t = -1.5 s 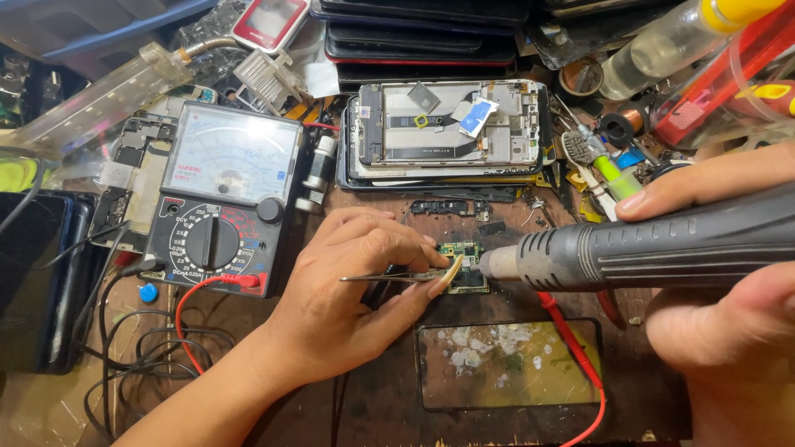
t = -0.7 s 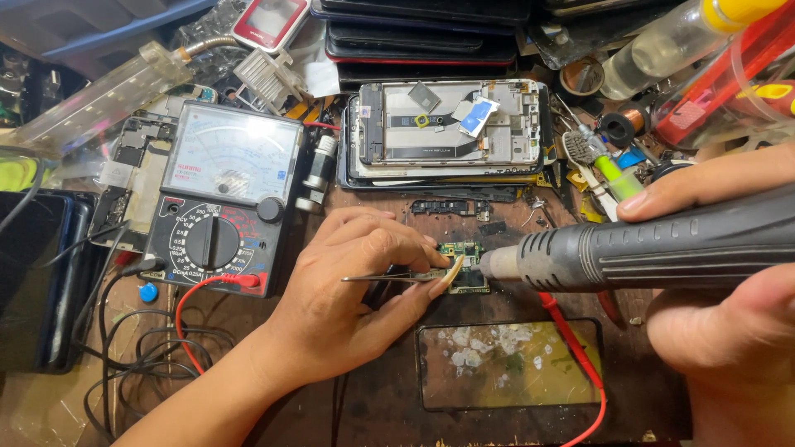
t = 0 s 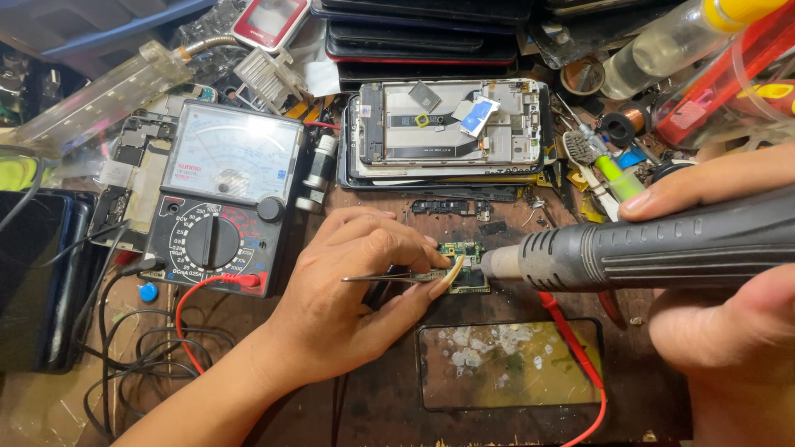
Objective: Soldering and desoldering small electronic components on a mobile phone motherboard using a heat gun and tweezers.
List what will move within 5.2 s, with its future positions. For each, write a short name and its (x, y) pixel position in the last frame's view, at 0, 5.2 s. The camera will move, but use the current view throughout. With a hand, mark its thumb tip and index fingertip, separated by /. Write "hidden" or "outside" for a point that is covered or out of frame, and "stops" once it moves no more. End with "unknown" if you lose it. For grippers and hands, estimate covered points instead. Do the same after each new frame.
black hot air gun: (640, 251) (679, 244)
left hand: (441, 278)/(431, 265) (437, 277)/(420, 277)
right hand: outside/(641, 226) (767, 201)/outside

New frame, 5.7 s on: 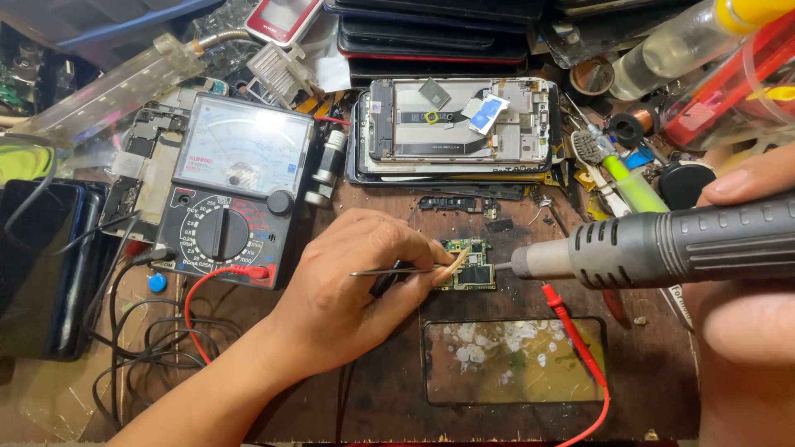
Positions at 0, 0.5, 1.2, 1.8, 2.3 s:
black hot air gun: (673, 247) (663, 247) (645, 247) stops
right hand: (746, 227)/(738, 187) (700, 273)/(694, 282) outside/(665, 225) outside/(665, 224) outside/(645, 229)

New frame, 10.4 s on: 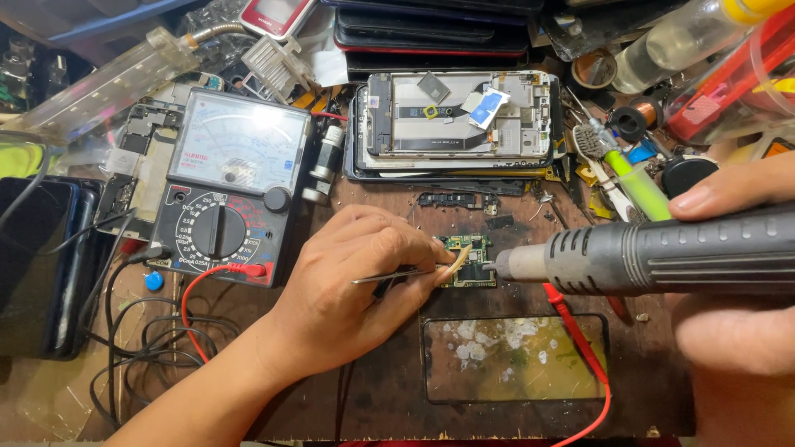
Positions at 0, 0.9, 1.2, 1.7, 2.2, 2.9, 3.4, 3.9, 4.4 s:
black hot air gun: (665, 256) (647, 252) (648, 251) (651, 251) (651, 261) (659, 261) (659, 269) (658, 264) (662, 260)
left hand: (446, 270)/(430, 270) (446, 270)/(430, 270) (447, 269)/(430, 268) (445, 268)/(430, 265) (439, 269)/(434, 259) (444, 267)/(430, 260) (446, 277)/(437, 266) (448, 280)/(441, 266) (447, 274)/(441, 256)
right hand: (681, 350)/(685, 209) outside/(654, 235) outside/(656, 230) outside/(661, 228) outside/(666, 240) (768, 217)/(699, 241) (788, 226)/(712, 264) outside/(681, 249) outside/(684, 256)

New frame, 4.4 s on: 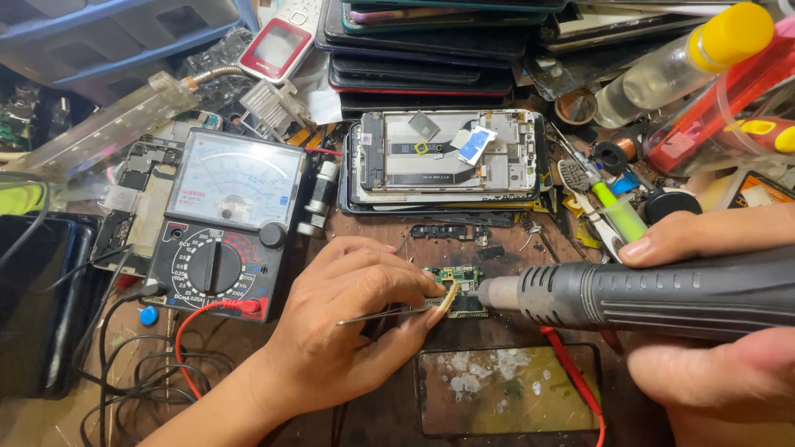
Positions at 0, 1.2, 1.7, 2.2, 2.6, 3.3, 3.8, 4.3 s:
right hand: outside/(664, 289) (655, 252)/(735, 322) unknown

